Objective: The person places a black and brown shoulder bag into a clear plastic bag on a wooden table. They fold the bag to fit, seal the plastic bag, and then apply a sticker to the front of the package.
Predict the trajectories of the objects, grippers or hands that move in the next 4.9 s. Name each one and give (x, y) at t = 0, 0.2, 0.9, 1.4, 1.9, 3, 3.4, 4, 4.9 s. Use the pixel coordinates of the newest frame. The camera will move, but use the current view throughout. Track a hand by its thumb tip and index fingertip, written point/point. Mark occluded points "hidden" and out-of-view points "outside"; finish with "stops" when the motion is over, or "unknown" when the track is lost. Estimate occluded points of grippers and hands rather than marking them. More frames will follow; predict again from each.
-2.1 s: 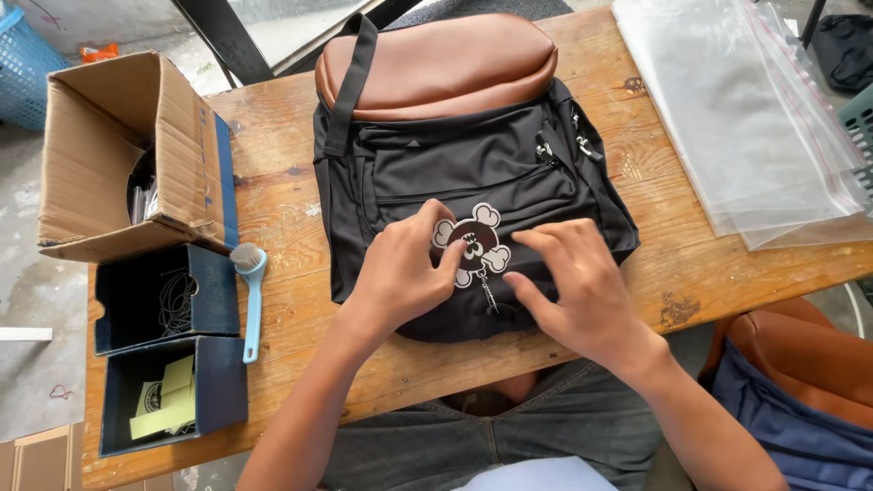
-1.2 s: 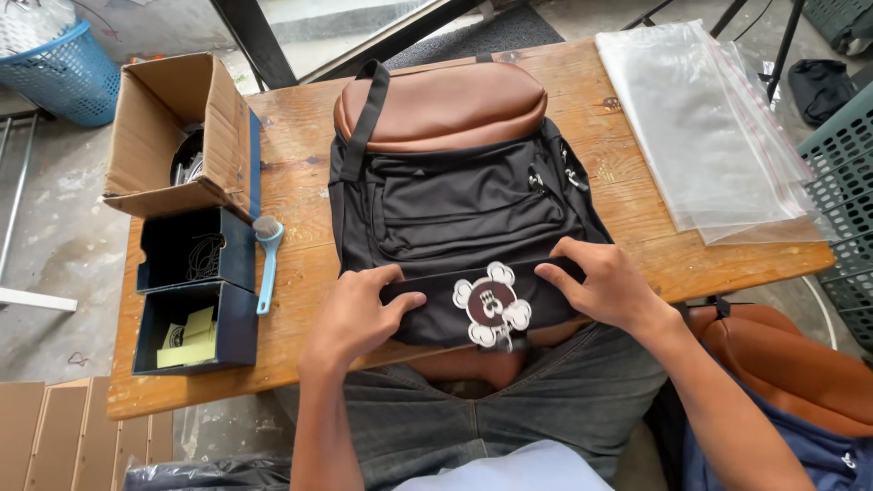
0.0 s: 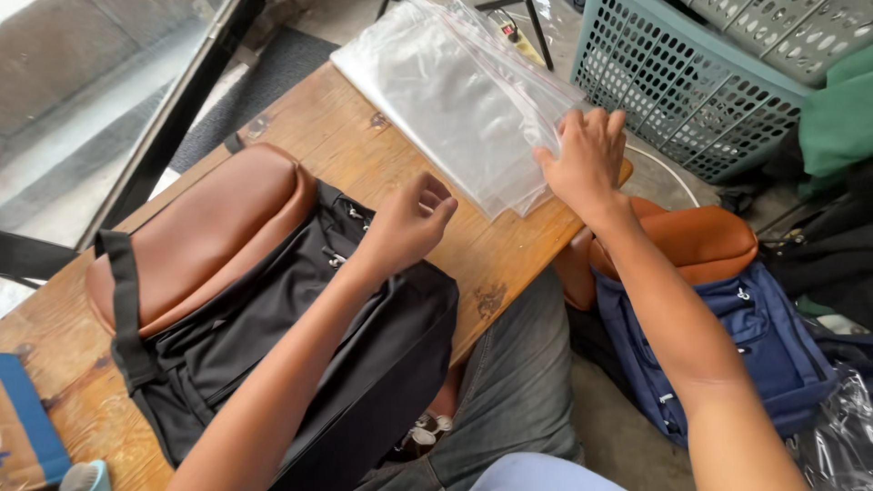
black and brown backpack: (273, 321) (273, 321) (273, 321) (273, 321) (273, 321) (273, 321) (273, 321) (315, 311) (296, 366)
clear plastic bag: (457, 106) (458, 107) (410, 146) (289, 202) (19, 330) (169, 266) (168, 232) (169, 195) (187, 166)
left hand: (454, 204)/(448, 200) (470, 174)/(464, 175) (367, 155)/(371, 163) (226, 264)/(234, 269) outside (103, 349)/outside (7, 308)/(15, 318) (39, 282)/(58, 264) outside/(25, 241)
right hand: (539, 156)/(566, 140) (545, 140)/(559, 141) (449, 177)/(468, 136) (444, 178)/(452, 153) (276, 257)/(306, 240) (174, 187)/(169, 198) (153, 149)/(155, 153) (238, 192)/(305, 174) (41, 328)/(182, 228)

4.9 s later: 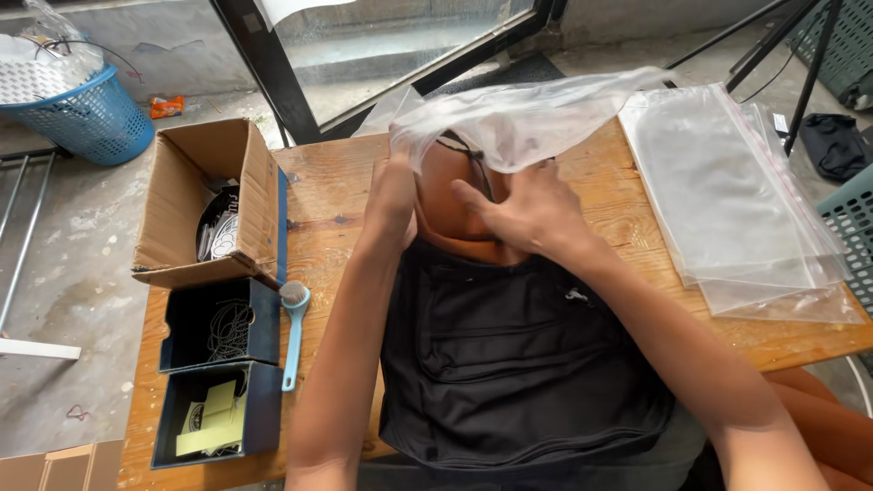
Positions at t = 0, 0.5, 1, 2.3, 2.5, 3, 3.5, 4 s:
black and brown backpack: (507, 314) (558, 347) (617, 350) (602, 316) (601, 323) (586, 327) (588, 339) (568, 326)
clear plastic bag: (518, 120) (484, 151) (435, 147) (390, 174) (399, 166) (395, 162) (419, 157) (417, 138)
left hand: (406, 118)/(412, 110) (386, 158)/(405, 142) (380, 199)/(387, 171) (428, 249)/(395, 224) (429, 254)/(390, 216) (405, 240)/(412, 227) (378, 193)/(395, 187) (429, 210)/(411, 189)
right hand: (440, 174)/(526, 162) (435, 222)/(475, 201) (544, 268)/(573, 192) (541, 252)/(550, 154) (552, 258)/(532, 161) (487, 236)/(465, 174) (474, 266)/(449, 199) (472, 222)/(496, 153)

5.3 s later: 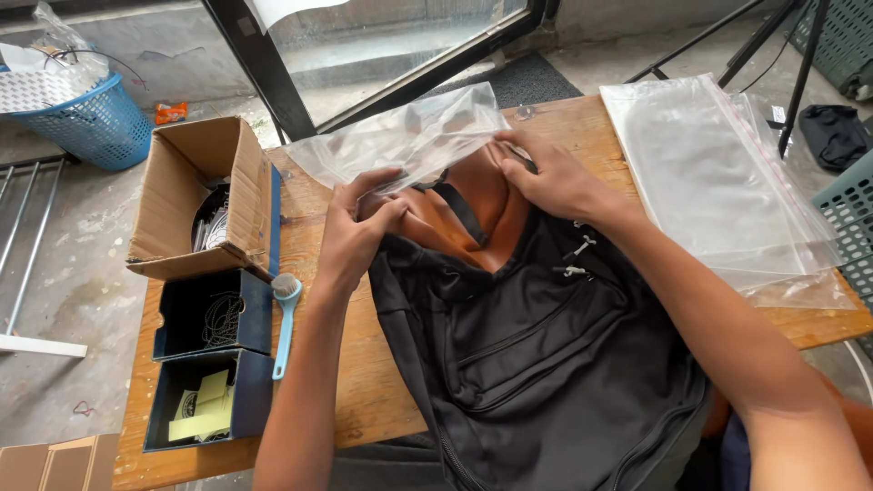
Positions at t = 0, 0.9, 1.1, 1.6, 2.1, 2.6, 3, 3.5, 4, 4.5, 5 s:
black and brown backpack: (525, 314) (531, 307) (524, 304) (530, 297) (513, 292) (508, 295) (507, 289) stops
clear plastic bag: (402, 139) (449, 132) (467, 137) (486, 144) (486, 150) (479, 154) (479, 155) stops
left hand: (407, 204)/(400, 165) (438, 233)/(423, 178) (437, 235)/(425, 189) (448, 220)/(375, 144) (437, 213)/(396, 176) (419, 206)/(390, 188) (406, 216)/(383, 159) (411, 217)/(384, 156) (403, 237)/(407, 202) (403, 231)/(396, 183) (399, 239)/(380, 163)
right hand: (502, 166)/(489, 133) (541, 194)/(567, 165) (544, 191)/(575, 182) (562, 215)/(579, 143) (553, 211)/(592, 184) (546, 196)/(574, 176) (548, 204)/(567, 134) (551, 197)/(580, 130) (556, 206)/(545, 176) (552, 213)/(568, 144) (547, 215)/(576, 133)

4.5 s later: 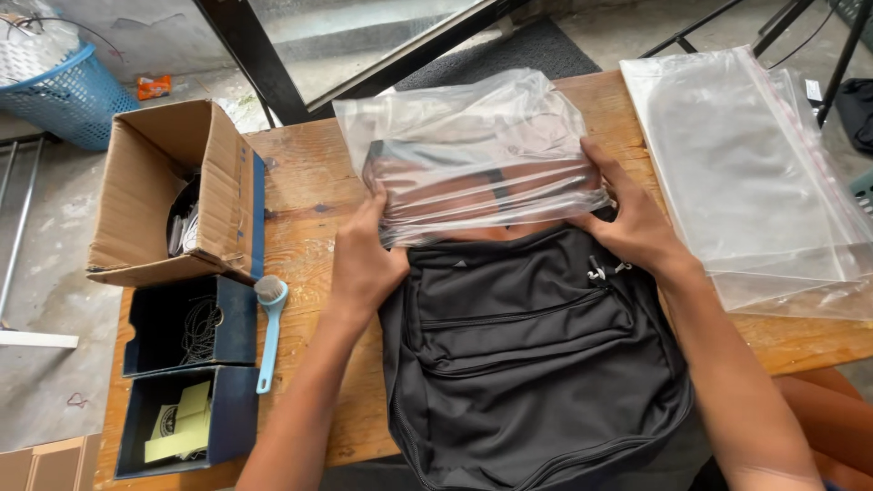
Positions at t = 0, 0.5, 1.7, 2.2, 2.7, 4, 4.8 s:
black and brown backpack: (518, 297) (514, 297) (500, 288) (499, 289) (500, 288) (498, 289) (492, 268)
left hand: (395, 236)/(386, 182) (390, 244)/(367, 160) (391, 227)/(380, 159) (385, 222)/(387, 195) (391, 210)/(405, 190) (387, 219)/(368, 184) (395, 228)/(366, 202)
right hand: (562, 216)/(583, 137) (556, 219)/(593, 125) (563, 215)/(600, 133) (572, 214)/(591, 177) (574, 212)/(589, 176) (573, 206)/(588, 163) (564, 204)/(601, 183)

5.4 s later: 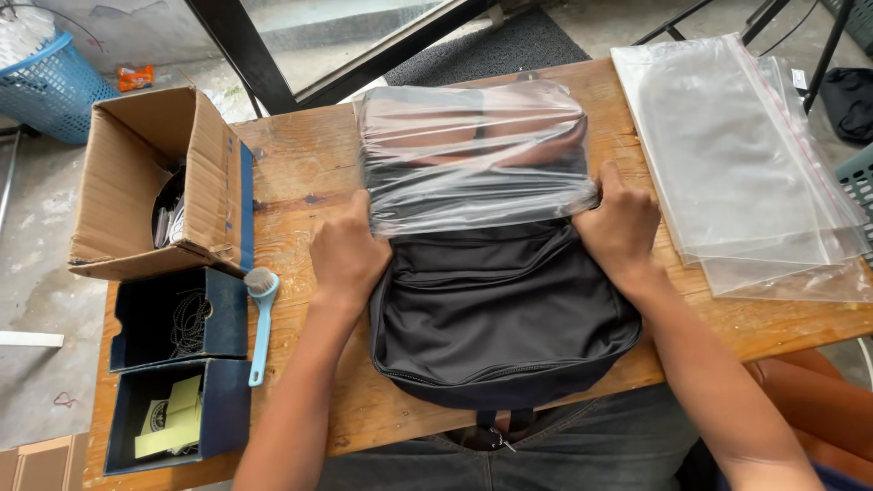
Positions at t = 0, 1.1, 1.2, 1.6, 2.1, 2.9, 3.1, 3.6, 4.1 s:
black and brown backpack: (491, 243) (495, 246) (487, 245) (489, 255) (485, 256) (481, 270) (481, 273) (482, 258) (484, 259)
clear plastic bag: (475, 157) (476, 185) (474, 186) (481, 202) (482, 220) (479, 245) (480, 251) (481, 237) (483, 233)
left hand: (371, 229)/(367, 212) (409, 303)/(372, 240) (398, 302)/(374, 274) (402, 359)/(372, 292) (391, 358)/(378, 324) (363, 380)/(366, 347) (367, 395)/(354, 334) (367, 386)/(350, 339) (357, 393)/(359, 353)
right hand: (588, 193)/(602, 192) (583, 253)/(604, 208) (588, 240)/(608, 239) (598, 313)/(620, 233) (605, 326)/(617, 271) (618, 379)/(618, 307) (618, 413)/(624, 313) (583, 331)/(628, 336) (607, 321)/(645, 330)

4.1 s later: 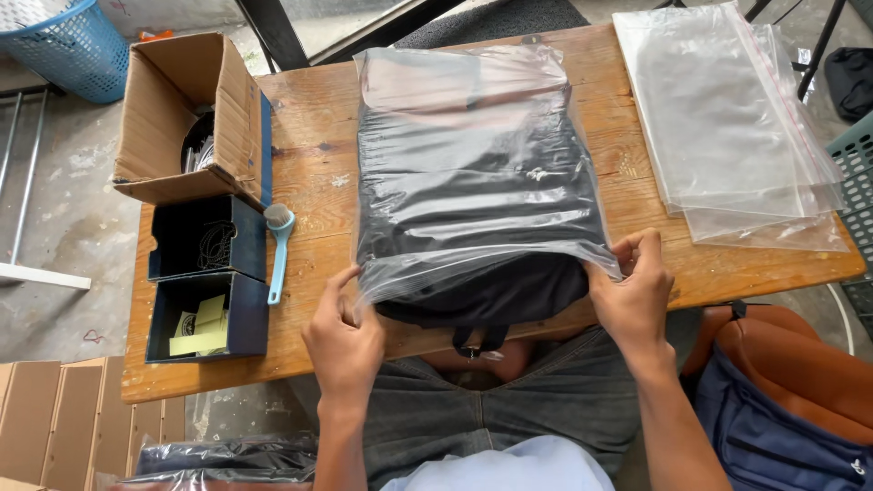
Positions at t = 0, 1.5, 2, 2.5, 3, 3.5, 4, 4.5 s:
clear plastic bag: (475, 166) (478, 166) (481, 187) (477, 191) (469, 171) (468, 178) (469, 183) (474, 173)
bear-shaped tag: hidden hidden hidden hidden hidden hidden (499, 369) (486, 317)
left hand: (359, 303)/(362, 270) (409, 292)/(411, 294) (381, 318)/(367, 306) (391, 341)/(377, 306) (415, 299)/(369, 293) (403, 319)/(370, 302) (435, 310)/(430, 275) (442, 258)/(436, 262)
right hand: (585, 253)/(618, 259) (587, 263)/(595, 260) (605, 297)/(597, 271) (566, 341)/(600, 266) (561, 274)/(596, 266) (493, 387)/(519, 361) (519, 363)/(514, 357) (510, 298)/(501, 316)

